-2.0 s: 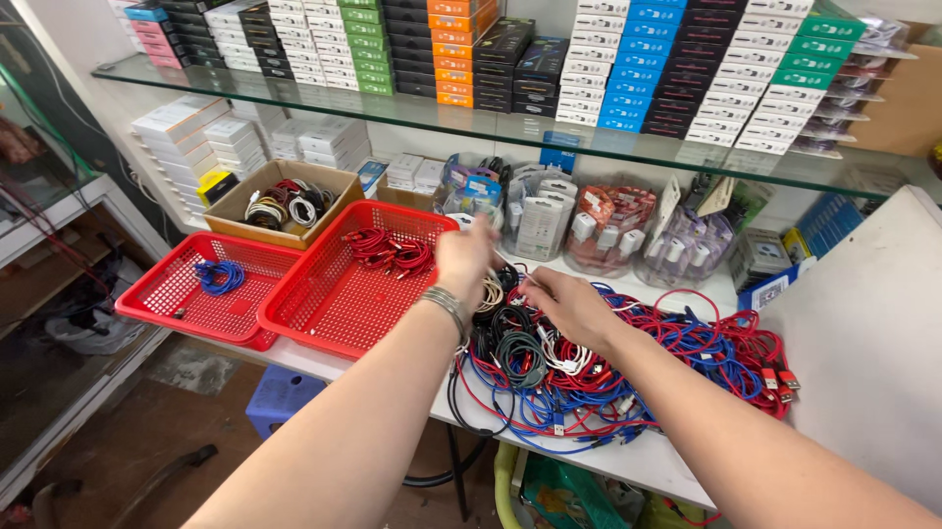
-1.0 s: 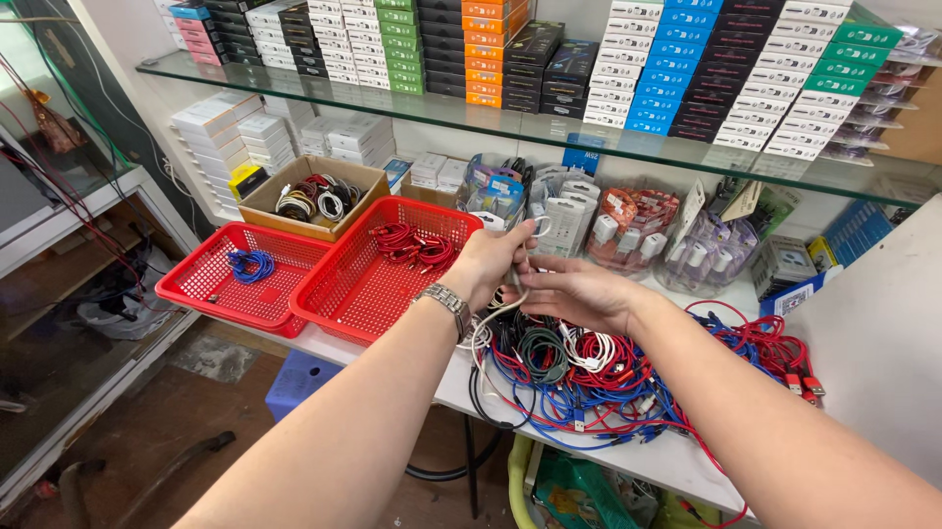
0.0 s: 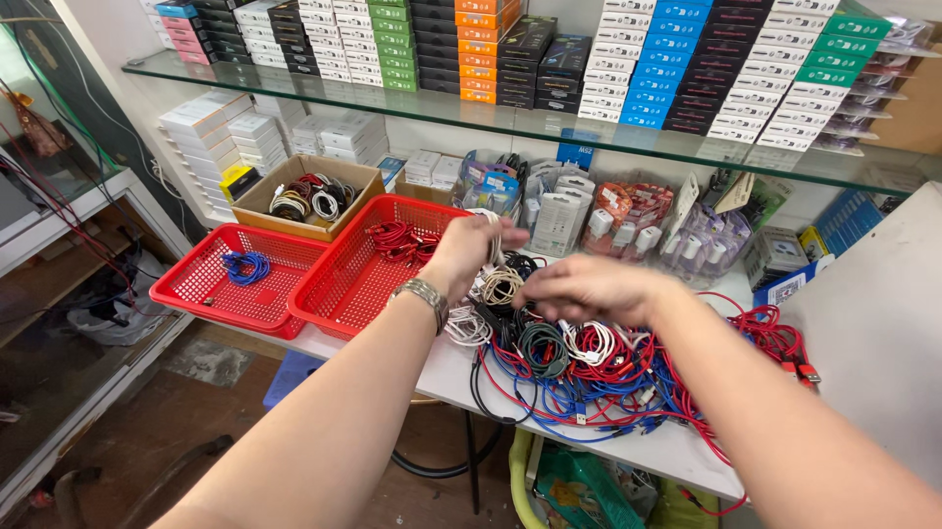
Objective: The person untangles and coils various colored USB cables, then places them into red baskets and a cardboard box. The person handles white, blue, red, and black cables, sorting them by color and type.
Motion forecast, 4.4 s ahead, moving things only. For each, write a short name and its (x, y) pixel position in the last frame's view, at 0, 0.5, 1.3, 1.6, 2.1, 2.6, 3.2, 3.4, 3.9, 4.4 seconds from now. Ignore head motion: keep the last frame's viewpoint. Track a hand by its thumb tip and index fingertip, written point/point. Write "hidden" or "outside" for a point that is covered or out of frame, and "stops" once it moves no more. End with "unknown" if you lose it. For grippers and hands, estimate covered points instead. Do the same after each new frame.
white USB cable: (497, 253) (526, 229) (523, 233) (503, 250) (521, 252) (551, 253) (562, 255) (554, 251) (532, 259) (471, 263)
left hand: (498, 220)/(512, 221) (511, 195)/(527, 202) (503, 198)/(514, 213) (500, 212)/(516, 221) (512, 218)/(528, 244) (540, 249)/(545, 257) (559, 241)/(568, 240) (556, 247)/(542, 234) (546, 251)/(531, 241) (471, 250)/(457, 243)
right hand: (531, 287)/(521, 306) (581, 252)/(569, 250) (581, 267)/(575, 266) (515, 283)/(513, 286) (528, 249)/(536, 229) (561, 243)/(553, 240) (572, 254)/(564, 252) (563, 256)/(558, 255) (550, 251)/(535, 255) (489, 246)/(477, 246)

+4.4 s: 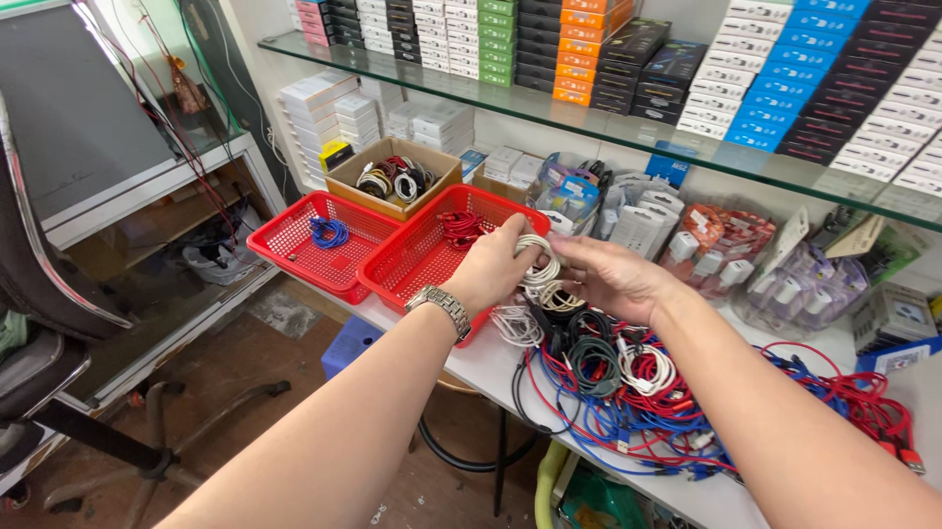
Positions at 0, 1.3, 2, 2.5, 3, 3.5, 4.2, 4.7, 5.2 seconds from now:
white USB cable: (536, 260) (380, 174) (407, 186) stops
left hand: (540, 246)/(527, 238) (365, 172)/(366, 161) (385, 175)/(391, 168) (383, 167)/(389, 159) (417, 150)/(420, 150) (506, 201)/(512, 203) (684, 336)/(691, 325) (788, 363)/(788, 361) (774, 382)/(781, 384)
right hand: (559, 246)/(546, 243) (383, 166)/(386, 164) (410, 190)/(421, 185) (410, 197)/(424, 184) (425, 158)/(440, 158) (517, 217)/(530, 213) (691, 370)/(703, 367) (831, 407)/(831, 405) (839, 368)/(832, 384)

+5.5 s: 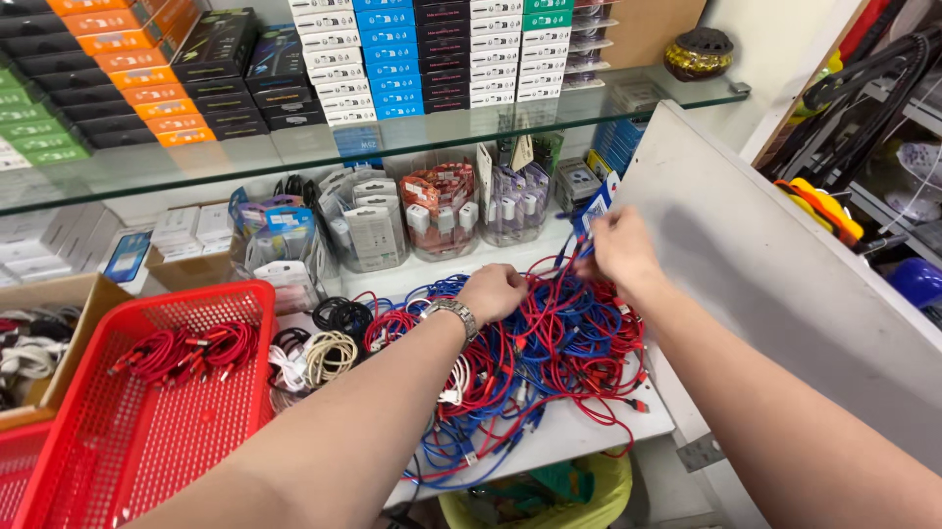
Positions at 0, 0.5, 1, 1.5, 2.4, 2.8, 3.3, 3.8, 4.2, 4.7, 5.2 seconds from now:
blue multi-head USB cable: (580, 235) (615, 212) (554, 281) (534, 221) (495, 220) (527, 186) (508, 329) (592, 279) (546, 303) (530, 376) (519, 295)
left hand: (525, 286)/(519, 286) (540, 279)/(530, 278) (502, 250)/(505, 242) (474, 246)/(461, 234) (444, 202)/(472, 207) (449, 221)/(500, 239) (494, 295)/(504, 300) (448, 364)/(470, 374) (504, 324)/(509, 298) (439, 334)/(460, 323) (451, 331)/(456, 324)
right hand: (598, 219)/(603, 224) (645, 186)/(634, 195) (632, 252)/(635, 233) (529, 230)/(524, 241) (529, 255)/(517, 245) (536, 188)/(527, 201) (513, 288)/(498, 302) (617, 223)/(593, 228) (570, 282)/(539, 299) (547, 384)/(544, 398) (536, 278)/(510, 278)

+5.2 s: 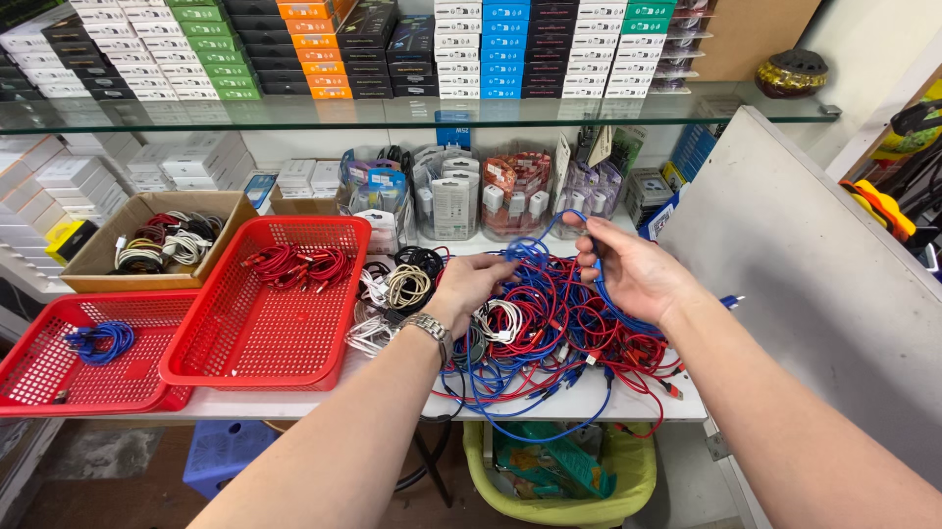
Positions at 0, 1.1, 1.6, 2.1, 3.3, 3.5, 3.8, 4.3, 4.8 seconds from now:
blue multi-head USB cable: (577, 242) (577, 272) (569, 280) (563, 306) (563, 240) (590, 220) (612, 211) (592, 199) (566, 245)
left hand: (514, 266)/(518, 265) (547, 263)/(544, 265) (555, 249)/(527, 256) (552, 257)/(526, 260) (446, 226)/(453, 240) (451, 248)/(451, 271) (474, 292)/(456, 289) (543, 226)/(549, 237) (519, 219)/(522, 228)
right hand: (594, 225)/(572, 225) (570, 229)/(550, 246) (572, 296)/(566, 313) (545, 299)/(542, 312) (644, 240)/(639, 242) (655, 212)/(651, 213) (668, 188)/(666, 190) (642, 177)/(641, 182) (586, 203)/(581, 226)

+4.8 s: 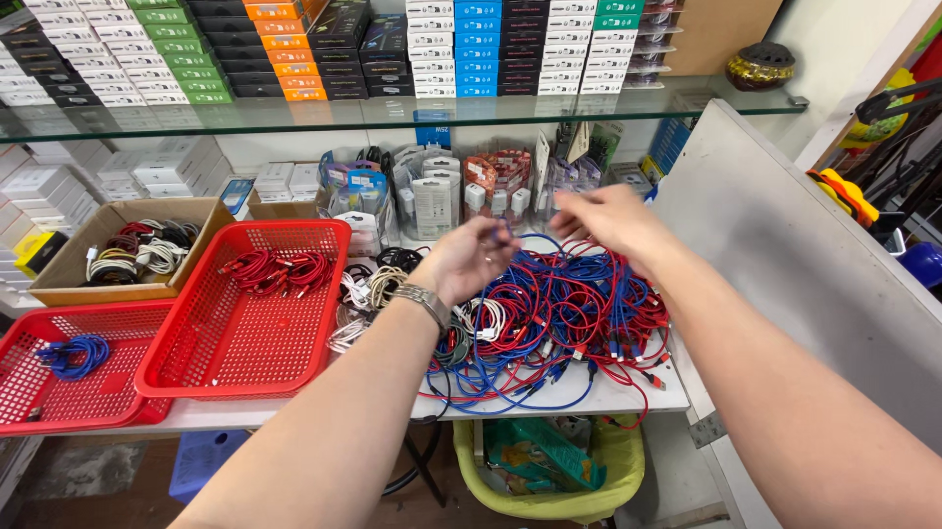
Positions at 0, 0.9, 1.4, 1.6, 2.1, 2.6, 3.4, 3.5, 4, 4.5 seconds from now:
blue multi-head USB cable: (545, 242) (648, 279) (596, 183) (604, 183) (541, 187) (487, 235) (506, 225) (496, 238) (507, 253) (491, 246)
left hand: (497, 219)/(501, 228) (531, 237)/(538, 253) (554, 238)/(552, 267) (542, 217)/(550, 245) (499, 191)/(520, 210) (471, 193)/(479, 201) (412, 191)/(417, 193) (382, 201)/(385, 198) (492, 213)/(506, 209) (488, 228)/(496, 235)
right hand: (563, 200)/(559, 223) (667, 256)/(682, 260) (663, 156)/(648, 159) (644, 211)/(651, 185) (585, 200)/(578, 210) (518, 276)/(503, 290) (608, 251)/(602, 270) (619, 270)/(616, 290) (545, 264)/(537, 219) (534, 264)/(521, 278)

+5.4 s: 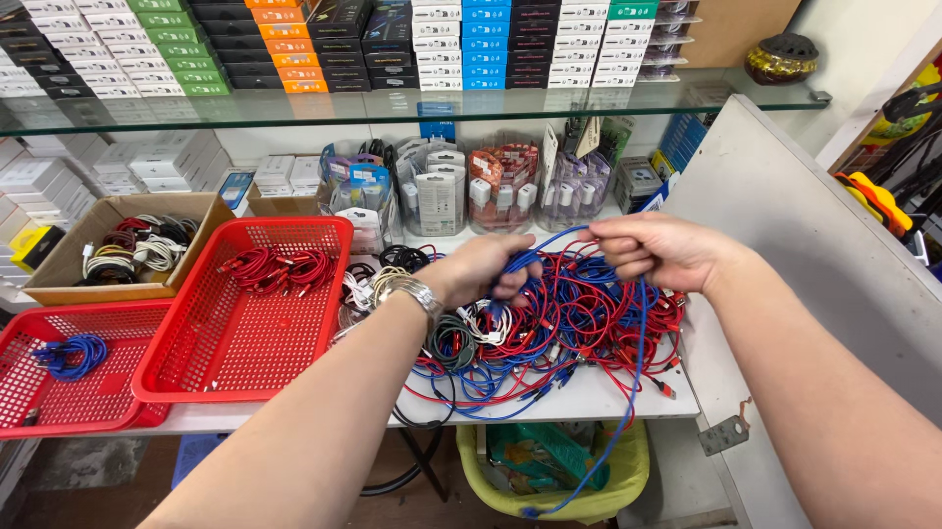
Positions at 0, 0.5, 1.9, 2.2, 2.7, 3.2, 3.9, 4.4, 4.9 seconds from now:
blue multi-head USB cable: (537, 251) (517, 248) (522, 248) (519, 282) (524, 241) (536, 250) (559, 255) (582, 245) (584, 248)
left hand: (534, 239)/(538, 273) (527, 221)/(530, 234) (509, 203)/(528, 206) (538, 259)/(530, 290) (516, 190)/(531, 198) (531, 219)/(533, 246) (545, 217)/(549, 228) (572, 225)/(567, 233) (588, 240)/(588, 229)
right hand: (596, 225)/(586, 240) (544, 279)/(530, 299) (537, 289)/(524, 303) (572, 264)/(562, 278) (521, 276)/(515, 281) (541, 248)/(539, 249) (568, 243)/(561, 244) (606, 248)/(587, 241) (597, 246)/(591, 241)

